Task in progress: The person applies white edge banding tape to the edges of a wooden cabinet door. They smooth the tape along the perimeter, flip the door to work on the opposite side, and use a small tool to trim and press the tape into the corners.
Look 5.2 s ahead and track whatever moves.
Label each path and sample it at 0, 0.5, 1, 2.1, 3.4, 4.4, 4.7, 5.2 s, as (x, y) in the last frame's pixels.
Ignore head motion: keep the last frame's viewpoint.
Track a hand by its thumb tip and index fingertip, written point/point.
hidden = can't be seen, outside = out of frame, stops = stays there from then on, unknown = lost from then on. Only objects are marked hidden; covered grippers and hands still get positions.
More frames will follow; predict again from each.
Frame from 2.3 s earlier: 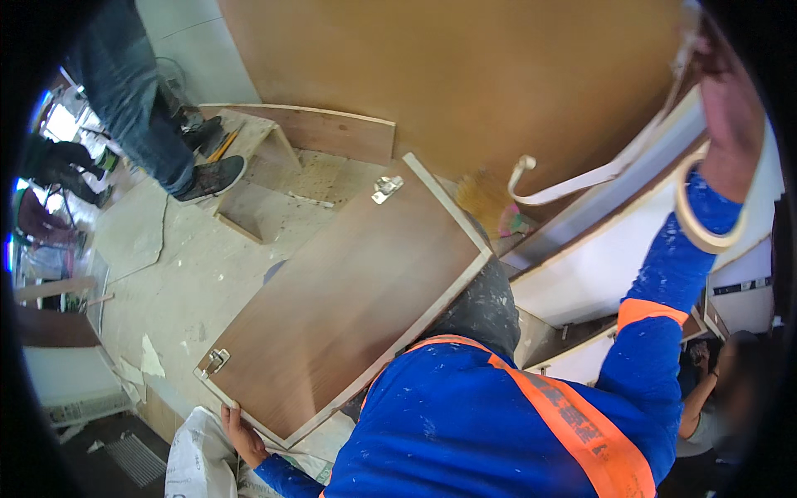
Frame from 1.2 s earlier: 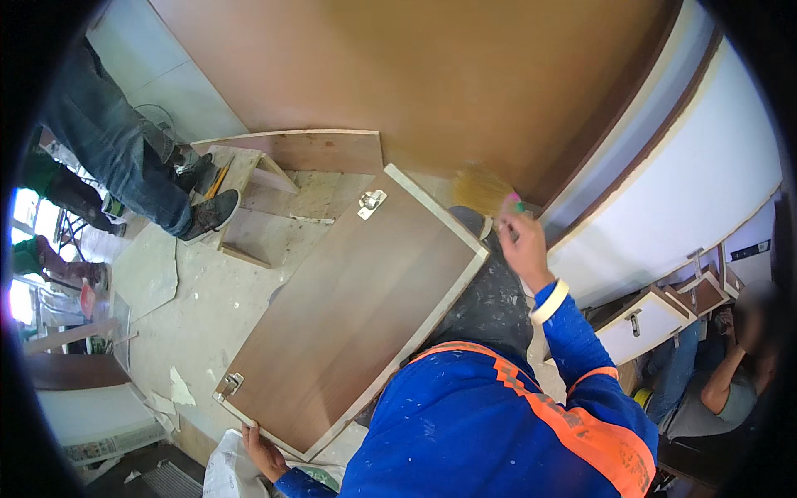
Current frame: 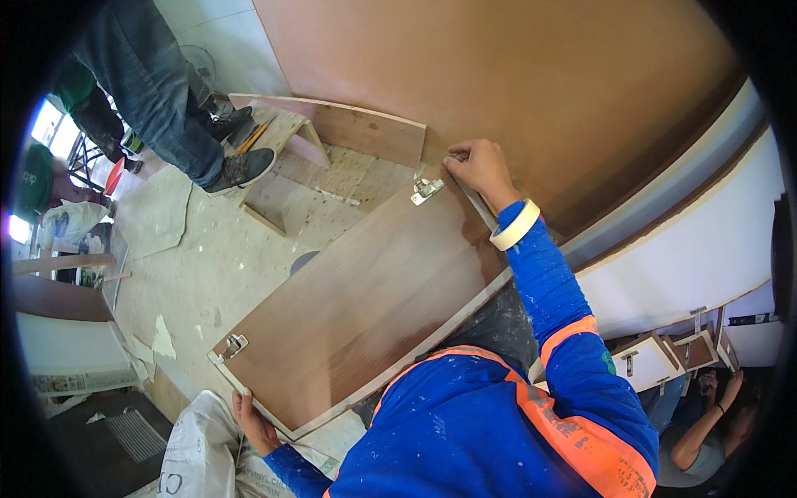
short white tape strip: (479, 208) (479, 206) (479, 207) (479, 208) hidden (457, 165) (460, 167) (465, 172)
right hand: (449, 161)/(452, 151) (449, 161)/(453, 145) (449, 163)/(452, 144) (450, 163)/(455, 136) (451, 166)/(457, 168) (452, 165)/(460, 169) (450, 167)/(457, 169) (464, 170)/(469, 170)

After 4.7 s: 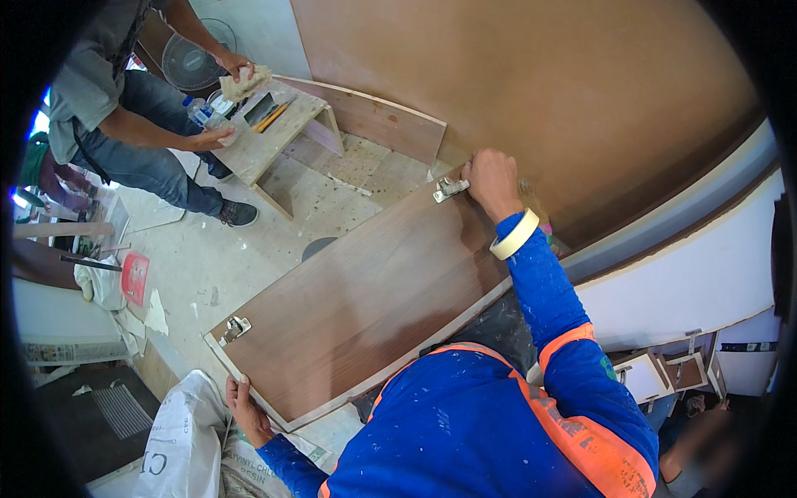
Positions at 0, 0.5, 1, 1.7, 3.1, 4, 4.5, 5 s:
short white tape strip: (478, 168) (483, 173) (502, 217) (510, 228) (569, 286) (559, 269) (542, 221) (518, 227)
left hand: (243, 377)/(244, 377) (244, 374)/(245, 374) (243, 374)/(244, 376) (244, 375)/(244, 368) (241, 362)/(236, 354) (238, 356)/(240, 347) (236, 364)/(238, 355) (234, 369)/(233, 360)
right hand: (470, 167)/(476, 170) (484, 171)/(489, 172) (494, 172)/(481, 165) (528, 227)/(523, 225) (582, 310)/(580, 304) (556, 202)/(544, 199) (556, 202)/(554, 202) (525, 234)/(525, 229)

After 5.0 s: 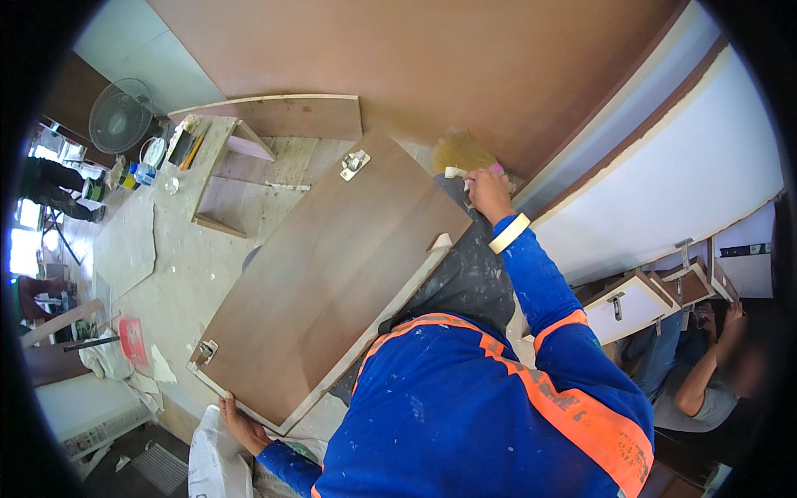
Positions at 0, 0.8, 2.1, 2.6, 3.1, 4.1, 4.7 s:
wooden cabinet door with hinges: (330, 280) (331, 278) (305, 249) (304, 258) (302, 253) (294, 256) (291, 252)
long white tape strip: (346, 359) (346, 359) (346, 359) (286, 343) (326, 313) (182, 374) (152, 393)
left hand: (226, 393)/(226, 386) (226, 393)/(226, 385) (178, 315)/(173, 316) (393, 296)/(413, 272) (287, 324)/(295, 307) (107, 418)/(107, 412) (78, 442)/(78, 440)
right hand: (467, 181)/(467, 176) (465, 172)/(462, 158) (401, 204)/(392, 192) (396, 209)/(386, 197) (407, 203)/(398, 187) (427, 194)/(412, 173) (430, 196)/(419, 171)

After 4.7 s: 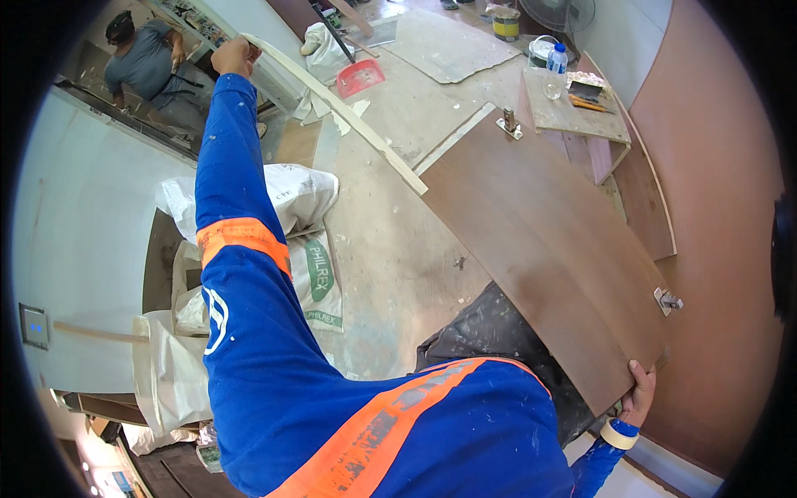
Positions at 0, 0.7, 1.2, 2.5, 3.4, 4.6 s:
wooden cabinet door with hinges: (554, 247) (555, 248) (561, 254) (558, 257) (560, 250) (552, 264)
long white tape strip: (349, 116) (394, 100) (419, 192) (425, 163) (464, 57) (439, 311)
left hand: (248, 31)/(249, 31) outside (417, 206)/(402, 198) (421, 143)/(430, 139) (457, 15)/(465, 5) (441, 300)/(446, 296)

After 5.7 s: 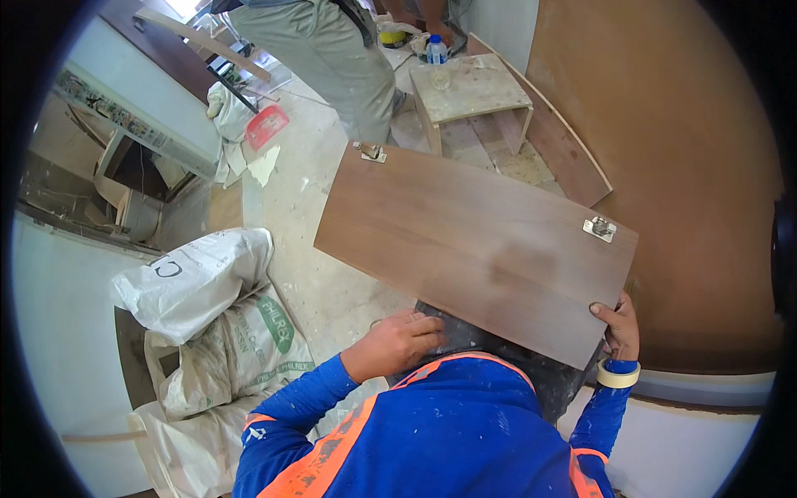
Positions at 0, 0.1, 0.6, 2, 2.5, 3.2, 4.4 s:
wooden cabinet door with hinges: (479, 247) (479, 246) (487, 248) (487, 233) (536, 129) (504, 149) (479, 243)
left hand: (429, 344)/(443, 332) (432, 321)/(435, 309) (377, 142)/(359, 144) (351, 111)/(338, 117) (321, 30)/(316, 33) (346, 95)/(340, 95) (366, 286)/(367, 276)
right hand: (593, 309)/(594, 285) (593, 309)/(596, 284) (590, 309)/(592, 283) (622, 238)/(627, 239) (700, 182)/(705, 183) (634, 195)/(644, 193) (578, 319)/(593, 304)

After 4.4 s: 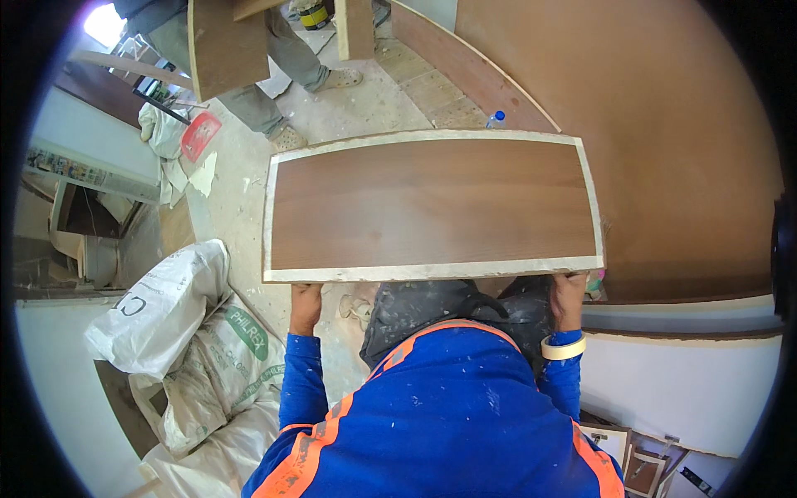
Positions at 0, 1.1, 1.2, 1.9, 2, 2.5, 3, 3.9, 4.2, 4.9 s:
wooden cabinet door with hinges: (431, 205) (490, 236) (490, 234) (493, 234) (493, 235) (492, 237) (484, 239) (480, 244) (479, 245) (485, 242)
left hand: (324, 274)/(324, 263) (373, 273)/(374, 259) (340, 267)/(339, 256) (327, 265)/(328, 257) (328, 266)/(330, 259) (325, 244)/(330, 235) (324, 150)/(332, 147) (322, 153)/(333, 148) (320, 162)/(331, 157) (329, 159)/(334, 155)
right hand: (550, 265)/(563, 248) (585, 335)/(600, 324) (591, 334)/(605, 323) (602, 326)/(610, 314) stops

